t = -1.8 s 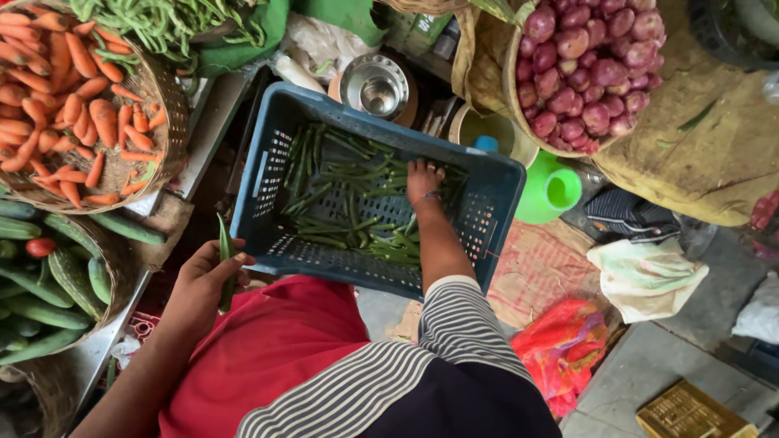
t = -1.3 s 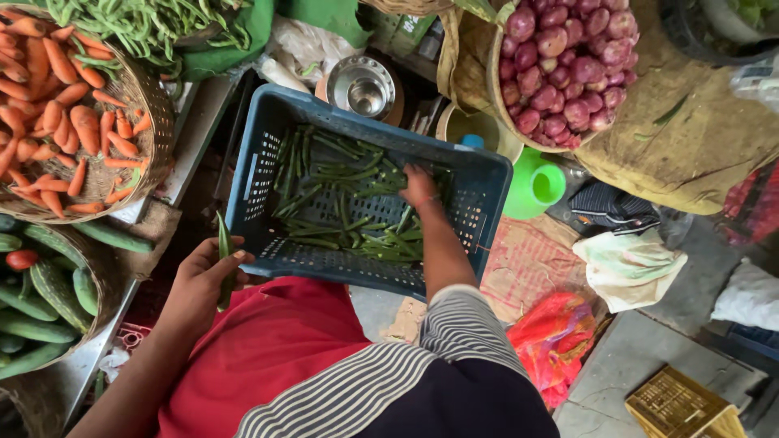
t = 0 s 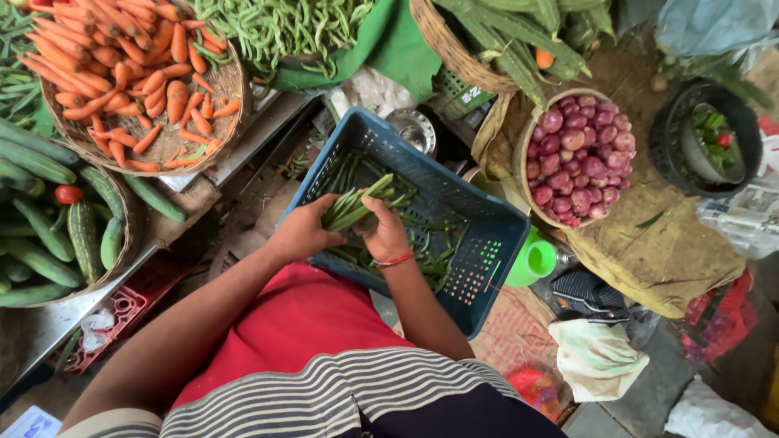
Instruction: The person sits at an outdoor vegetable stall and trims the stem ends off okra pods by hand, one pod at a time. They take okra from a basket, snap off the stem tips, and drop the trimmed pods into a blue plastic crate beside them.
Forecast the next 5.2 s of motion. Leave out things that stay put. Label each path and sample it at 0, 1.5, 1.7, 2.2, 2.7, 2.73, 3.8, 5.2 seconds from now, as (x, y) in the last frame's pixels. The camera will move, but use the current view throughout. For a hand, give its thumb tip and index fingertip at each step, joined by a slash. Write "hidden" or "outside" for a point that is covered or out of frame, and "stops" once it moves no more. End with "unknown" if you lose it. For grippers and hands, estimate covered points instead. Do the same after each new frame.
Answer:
bunch of green okra pods: (351, 207) (340, 210) (338, 206) (334, 210) (347, 224) (345, 221) (354, 215) (271, 229)
left hand: (342, 241)/(339, 198) (349, 236)/(352, 201) (345, 232)/(350, 191) (347, 223)/(347, 194) (351, 239)/(365, 213) (349, 236)/(363, 211) (364, 243)/(365, 204) (289, 240)/(280, 193)
right hand: (368, 198)/(361, 190) (379, 215)/(378, 196) (355, 229)/(365, 209) (355, 225)/(357, 209) (397, 187)/(395, 176) (396, 191)/(396, 176) (396, 189)/(387, 175) (398, 227)/(397, 225)

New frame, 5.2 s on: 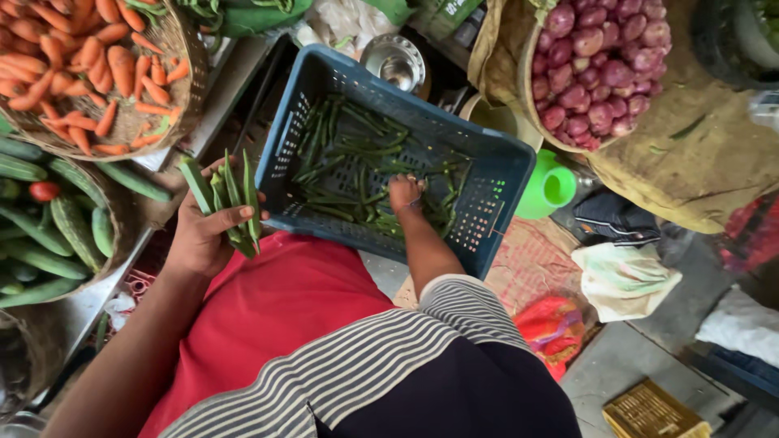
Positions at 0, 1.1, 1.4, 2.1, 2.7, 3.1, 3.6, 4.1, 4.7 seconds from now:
bunch of green okra pods: (228, 203) (217, 211) (213, 212) (197, 217) (197, 209) (189, 196) (101, 209) (10, 271) outside
small bunch of green okra pods: hidden hidden (350, 153) (339, 146) (343, 159) (326, 148) (155, 183) (38, 251) outside
left hand: (248, 213)/(232, 161) (240, 216)/(221, 172) (234, 216)/(215, 175) (219, 222)/(198, 185) (219, 214)/(201, 176) (211, 203)/(193, 159) (123, 213)/(94, 167) (12, 270)/outside outside
right hand: (389, 174)/(387, 172) (350, 188)/(354, 161) (343, 160)/(341, 127) (330, 140)/(319, 128) (322, 155)/(326, 128) (326, 156)/(302, 132) (143, 200)/(122, 174) (11, 264)/outside outside

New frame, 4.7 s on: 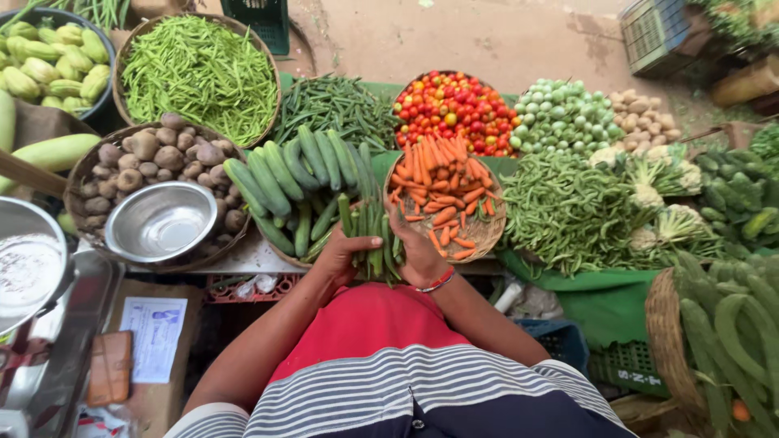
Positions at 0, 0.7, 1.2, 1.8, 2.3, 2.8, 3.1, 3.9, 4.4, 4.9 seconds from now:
bunch of green okra pods: (360, 235) (372, 224) (356, 217) (360, 207) (367, 212) (364, 212) (358, 220) (327, 256) (370, 216) (377, 215)
small bunch of green okra pods: (391, 241) (413, 221) (406, 207) (404, 202) (413, 213) (418, 204) (421, 186) hidden hidden hidden
left hand: (378, 242)/(377, 203) (387, 225)/(385, 194) (370, 216)/(360, 183) (375, 212)/(363, 180) (383, 212)/(371, 183) (379, 212)/(365, 184) (373, 220)/(356, 194) (344, 250)/(321, 229) (368, 224)/(360, 201) (381, 220)/(374, 206)
right hand: (398, 211)/(372, 201) (408, 225)/(401, 206) (399, 216)/(390, 200) (385, 227)/(393, 192) (411, 224)/(403, 198) (415, 214)/(407, 193) (410, 187)/(408, 179) (378, 147)/(371, 153) (379, 230)/(370, 195) (387, 229)/(373, 203)

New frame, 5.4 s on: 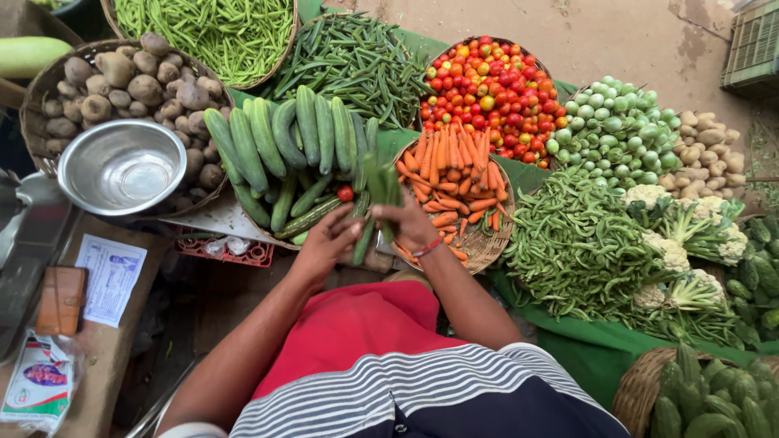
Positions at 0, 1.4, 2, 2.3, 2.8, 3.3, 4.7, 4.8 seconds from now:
left hand: (355, 230)/(351, 207) (334, 231)/(341, 225) (401, 313)/(418, 307) (387, 329)/(406, 324) (357, 364)/(380, 353) (379, 375)/(396, 362) (364, 378)/(377, 365) (364, 379)/(377, 365)
right hand: (373, 208)/(373, 177) (434, 259)/(438, 240) outside outside outside/(439, 433) (455, 434)/(463, 424) (463, 376)/(479, 369) (460, 373)/(479, 363)

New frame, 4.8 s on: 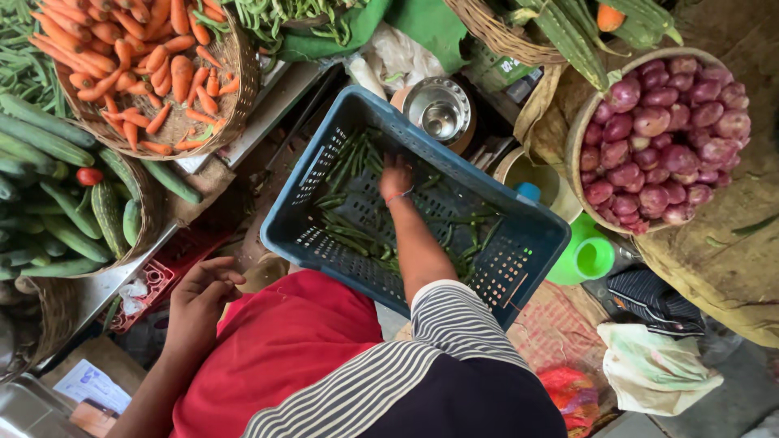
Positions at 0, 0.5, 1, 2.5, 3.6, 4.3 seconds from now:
bunch of green okra pods: (354, 159) (352, 157) (343, 153) (225, 276) outside outside
left hand: (225, 285)/(230, 263) (223, 285)/(228, 261) (205, 292)/(208, 272) (252, 235)/(258, 176) (20, 240)/outside outside
right hand: (380, 161)/(382, 134) (333, 158)/(373, 141) (338, 159)/(362, 147) (261, 254)/(248, 218) (62, 223)/(49, 212) outside

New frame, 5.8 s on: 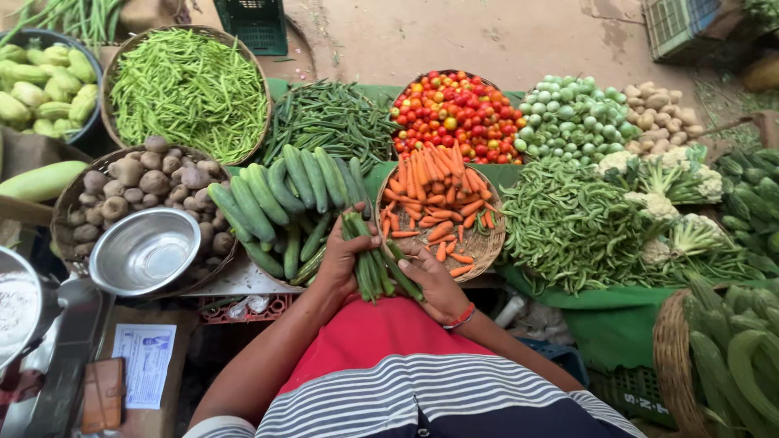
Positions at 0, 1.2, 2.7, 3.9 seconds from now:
left hand: (374, 239)/(362, 204) (383, 246)/(367, 210) (374, 249)/(360, 213) (376, 263)/(388, 231)
right hand: (402, 262)/(396, 249) (401, 237)/(400, 213) (424, 229)/(410, 227) (405, 274)/(411, 271)

